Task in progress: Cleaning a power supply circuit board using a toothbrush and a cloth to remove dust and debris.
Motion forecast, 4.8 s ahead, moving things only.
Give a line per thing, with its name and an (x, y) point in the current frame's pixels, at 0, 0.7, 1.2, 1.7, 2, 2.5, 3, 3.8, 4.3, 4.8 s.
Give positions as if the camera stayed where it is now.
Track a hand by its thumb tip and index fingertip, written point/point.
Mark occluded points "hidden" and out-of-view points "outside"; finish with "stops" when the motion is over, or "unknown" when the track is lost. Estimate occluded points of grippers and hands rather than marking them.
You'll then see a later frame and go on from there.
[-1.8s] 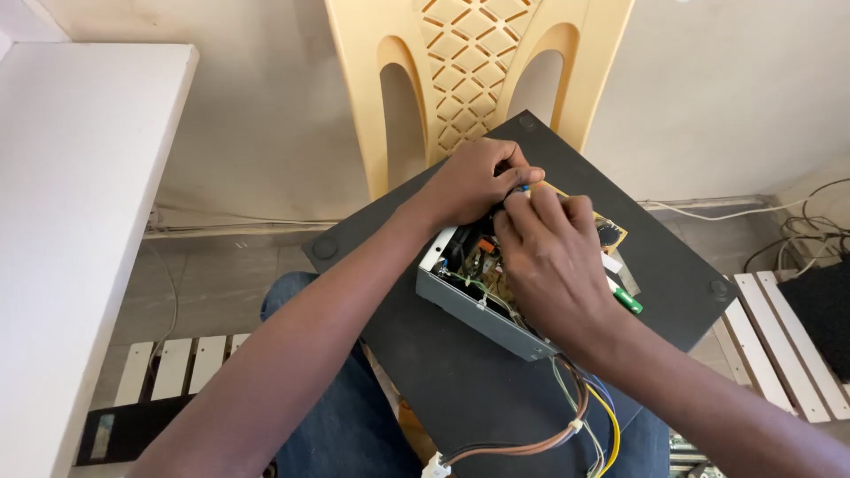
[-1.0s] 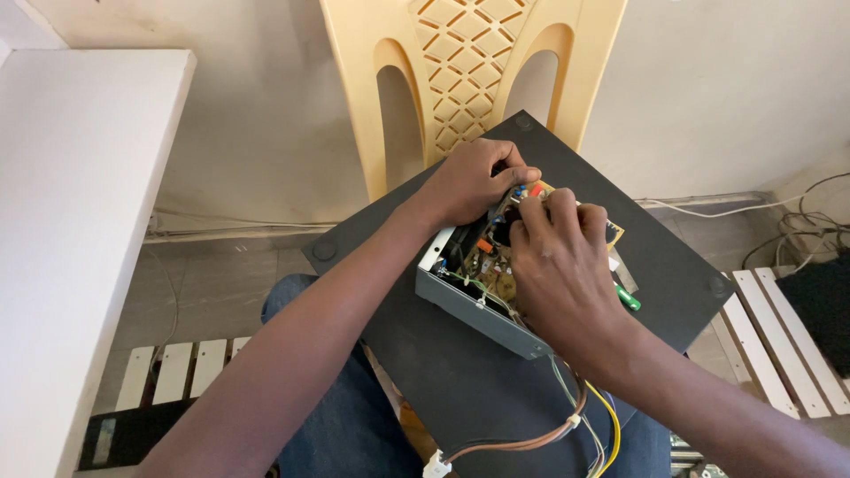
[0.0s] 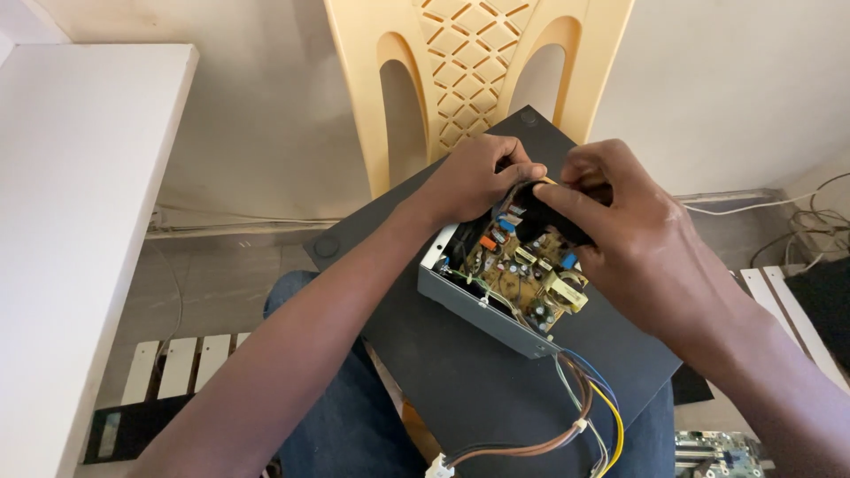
yellow power supply circuit board: (538, 259) (535, 259) (539, 254) (553, 258) (554, 259) (565, 252) (558, 249) (553, 253) (578, 248) (567, 256)
black cloth: (555, 216) (516, 228) (548, 254) (630, 338) (603, 330) (613, 325) (600, 327) (607, 330) (662, 328) (658, 265)
left hand: (546, 168)/(518, 184) (541, 169)/(519, 186) (543, 167)/(520, 184) (558, 166)/(528, 186) (558, 168)/(527, 189) (565, 159)/(545, 173) (571, 183)/(536, 179) (580, 216)/(530, 175) (549, 258)/(549, 177) (566, 220)/(568, 185)
right hand: (606, 231)/(539, 190) (547, 244)/(537, 251) (619, 264)/(532, 242) (599, 312)/(587, 300) (591, 299)/(571, 297) (600, 298)/(580, 286) (586, 302)/(577, 285) (595, 301)/(583, 292) (638, 311)/(658, 310) (640, 248)/(650, 238)

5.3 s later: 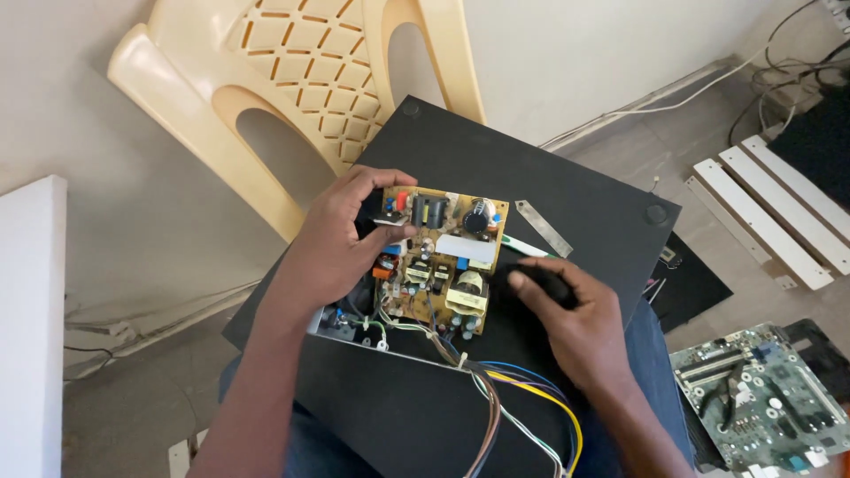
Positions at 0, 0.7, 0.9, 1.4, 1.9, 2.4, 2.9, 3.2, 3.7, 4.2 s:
yellow power supply circuit board: (437, 260) (435, 264) (434, 258) (431, 263) (421, 260) (429, 259) (410, 277) (408, 263) (408, 263) (439, 259)
black cloth: (541, 285) (547, 262) (531, 240) (574, 302) (586, 343) (529, 292) (530, 325) (494, 374) (575, 324) (525, 305)
left hand: (418, 224)/(413, 185) (413, 231)/(411, 186) (409, 229)/(406, 183) (405, 232)/(407, 193) (364, 239)/(371, 196) (347, 238)/(373, 213) (349, 234)/(351, 215) (455, 443)/(488, 314) (409, 307)/(425, 277) (385, 171)/(400, 187)
right hand: (516, 279)/(516, 270) (535, 259)/(537, 228) (523, 218)/(528, 198) (540, 305)/(558, 290) (573, 343)/(567, 319) (478, 267)/(489, 251) (472, 295)/(489, 263) (497, 379)/(554, 334) (560, 298)/(627, 286) (503, 293)/(496, 270)

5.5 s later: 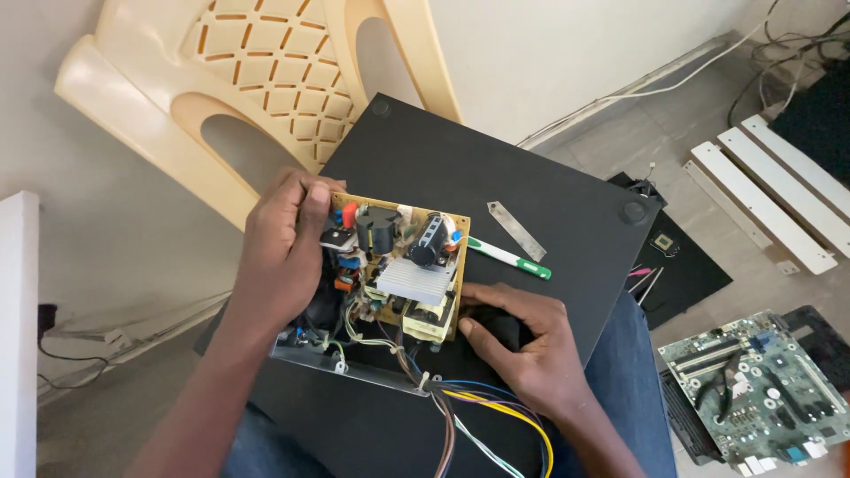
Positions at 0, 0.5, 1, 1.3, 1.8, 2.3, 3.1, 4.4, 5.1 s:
yellow power supply circuit board: (396, 267) (391, 271) (404, 273) (413, 277) (417, 269) (417, 269) (417, 269) (405, 286) (416, 282)
black cloth: (498, 328) (498, 328) (491, 321) (502, 322) (499, 315) (466, 358) outside (352, 200) (412, 180)
left hand: (320, 184)/(339, 211) (314, 183)/(346, 200) (341, 197)/(352, 203) (339, 202)/(352, 207) (177, 241)/(235, 210) (168, 386)/(200, 357) outside (332, 322)/(337, 212) (354, 293)/(344, 214)
right hand: (461, 320)/(449, 289) (459, 320)/(447, 293) (462, 310)/(451, 303) (470, 311)/(469, 306) (506, 266)/(491, 281) (654, 245)/(650, 262) outside/(371, 471) (316, 234)/(348, 193) (357, 185)/(380, 163)

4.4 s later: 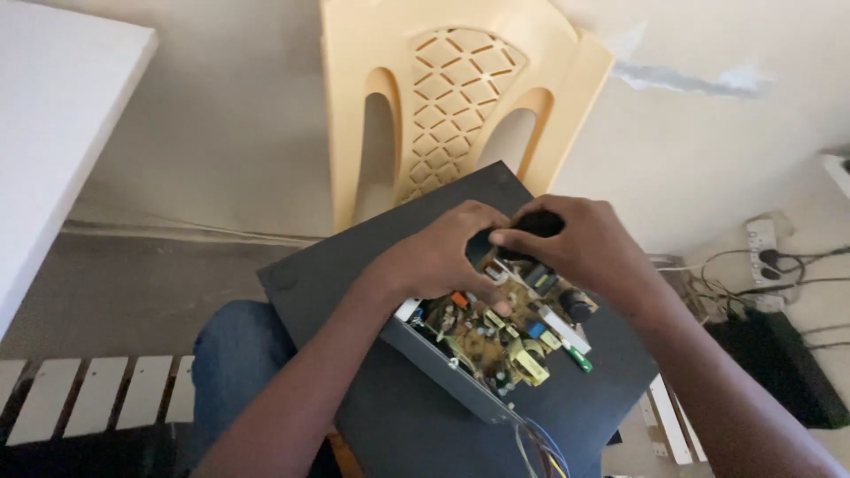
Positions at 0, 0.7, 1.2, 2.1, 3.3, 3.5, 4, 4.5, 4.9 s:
black cloth: (534, 231) (588, 244) (572, 263) (598, 278) (625, 300) (626, 319) (602, 344) (588, 372) (562, 398)
left hand: (518, 312)/(510, 232) (509, 299)/(508, 236) (524, 308)/(518, 245) (525, 301)/(523, 241) (521, 299)/(528, 250) (517, 301)/(527, 252) (509, 306)/(513, 246) (503, 300)/(514, 248) (513, 289)/(512, 244)
right hand: (497, 239)/(520, 223) (553, 225)/(556, 217) (546, 258)/(544, 252) (554, 271)/(559, 276) (602, 274)/(590, 270) (602, 287)/(591, 279) (599, 312)/(588, 307) (594, 327)/(583, 329) (533, 381)/(541, 370)

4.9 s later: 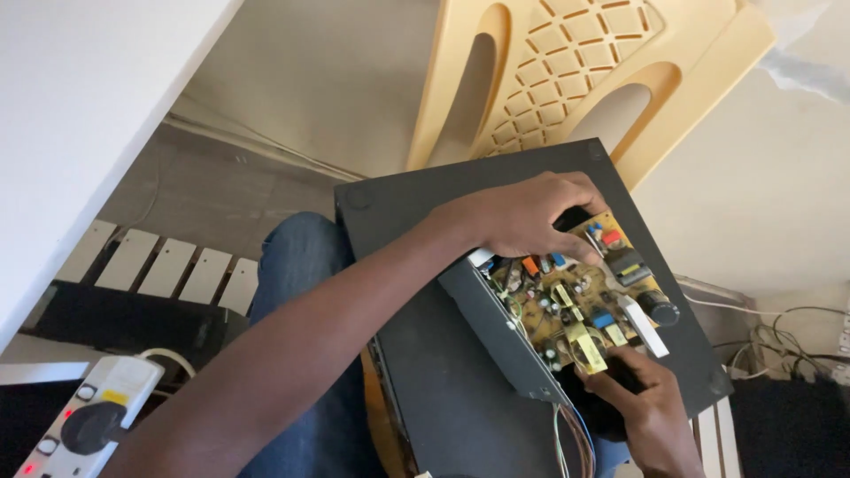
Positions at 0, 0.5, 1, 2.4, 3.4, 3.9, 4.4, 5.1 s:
yellow power supply circuit board: (586, 295) (589, 297) (590, 300) (587, 294) (595, 298) (597, 301) (595, 299) (604, 298)
left hand: (600, 262)/(605, 218) (602, 263)/(611, 219) (586, 277)/(611, 221) (600, 265)/(608, 220) (616, 264)/(618, 227) (614, 267)/(619, 228) (616, 265)/(617, 227) (604, 260)/(624, 218)
right hand: (582, 367)/(590, 360) (560, 372)/(591, 375) (566, 368)/(587, 389) (568, 367)/(580, 365) (582, 368)/(577, 360) (586, 367)/(580, 359) (582, 368)/(579, 361) (552, 371)/(594, 405)

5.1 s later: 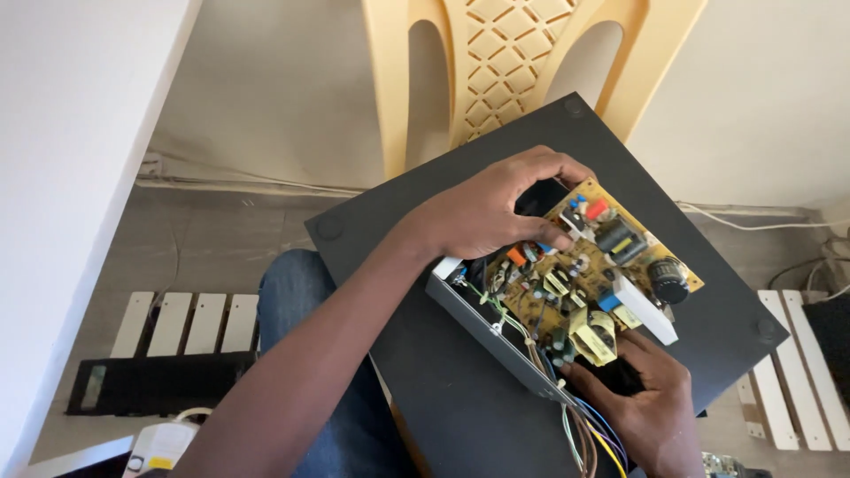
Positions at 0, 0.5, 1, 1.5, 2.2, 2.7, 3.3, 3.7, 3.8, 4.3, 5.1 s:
black cloth: (619, 376) (614, 379) (623, 378) (625, 381) (663, 367) (649, 345) (680, 414) (649, 398) (647, 398) (639, 404) (622, 365)
left hand: (574, 242)/(594, 186) (566, 250)/(586, 191) (588, 286)/(586, 189) (607, 267)/(611, 203) (582, 243)/(599, 203) (588, 245)/(597, 201) (595, 247)/(596, 200) (595, 253)/(592, 199) (589, 250)/(592, 199) (588, 248)/(594, 198) (600, 239)/(607, 201)
right hand: (563, 362)/(617, 390) (561, 363)/(629, 393) (576, 361)/(589, 373) (574, 365)/(599, 383) (659, 337)/(664, 335) (650, 328)/(650, 313) (691, 381)/(662, 392) (723, 360)/(653, 384) (717, 362)/(658, 382) (602, 389)/(630, 383) (598, 379)/(643, 331)

